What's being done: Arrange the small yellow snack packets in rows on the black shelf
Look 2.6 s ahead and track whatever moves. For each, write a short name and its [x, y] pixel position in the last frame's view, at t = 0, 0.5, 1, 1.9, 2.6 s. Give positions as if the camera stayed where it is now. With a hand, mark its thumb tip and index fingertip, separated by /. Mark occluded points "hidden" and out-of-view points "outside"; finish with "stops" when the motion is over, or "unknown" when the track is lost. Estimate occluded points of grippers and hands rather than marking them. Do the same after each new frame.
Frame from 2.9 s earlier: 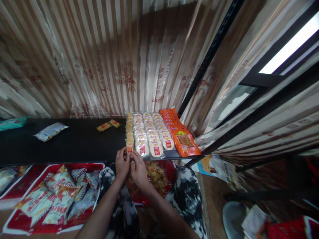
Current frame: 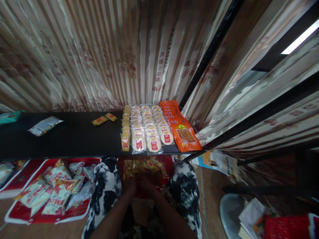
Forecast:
right hand: [135, 182]/[132, 183] [133, 179]/[132, 182] [139, 175]/[135, 175] [141, 176]/[140, 173] [144, 174]/[143, 171]

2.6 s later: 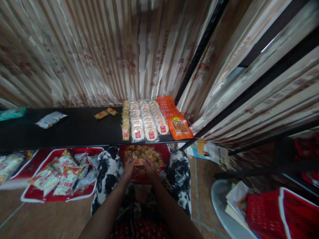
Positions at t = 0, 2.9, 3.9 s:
stack of small yellow snack packets: [139, 162] [141, 158] [117, 135]
left hand: [136, 156]/[137, 162] [138, 161]/[142, 158] [119, 139]/[116, 133]
right hand: [143, 160]/[142, 159] [145, 153]/[143, 155] [118, 135]/[118, 130]

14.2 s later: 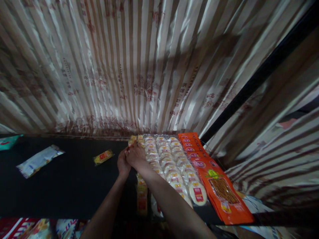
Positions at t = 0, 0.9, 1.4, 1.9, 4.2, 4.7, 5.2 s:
right hand: [126, 151]/[131, 151] [127, 149]/[130, 150] [121, 152]/[119, 152] [110, 165]/[105, 163] [122, 164]/[122, 160] [125, 163]/[122, 159] [131, 164]/[126, 161]

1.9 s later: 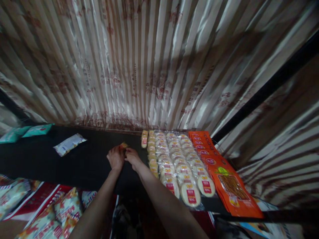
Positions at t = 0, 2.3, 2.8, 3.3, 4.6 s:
right hand: [125, 154]/[121, 152] [137, 154]/[136, 150] [139, 153]/[137, 149] [145, 153]/[140, 151] [165, 166]/[159, 161]

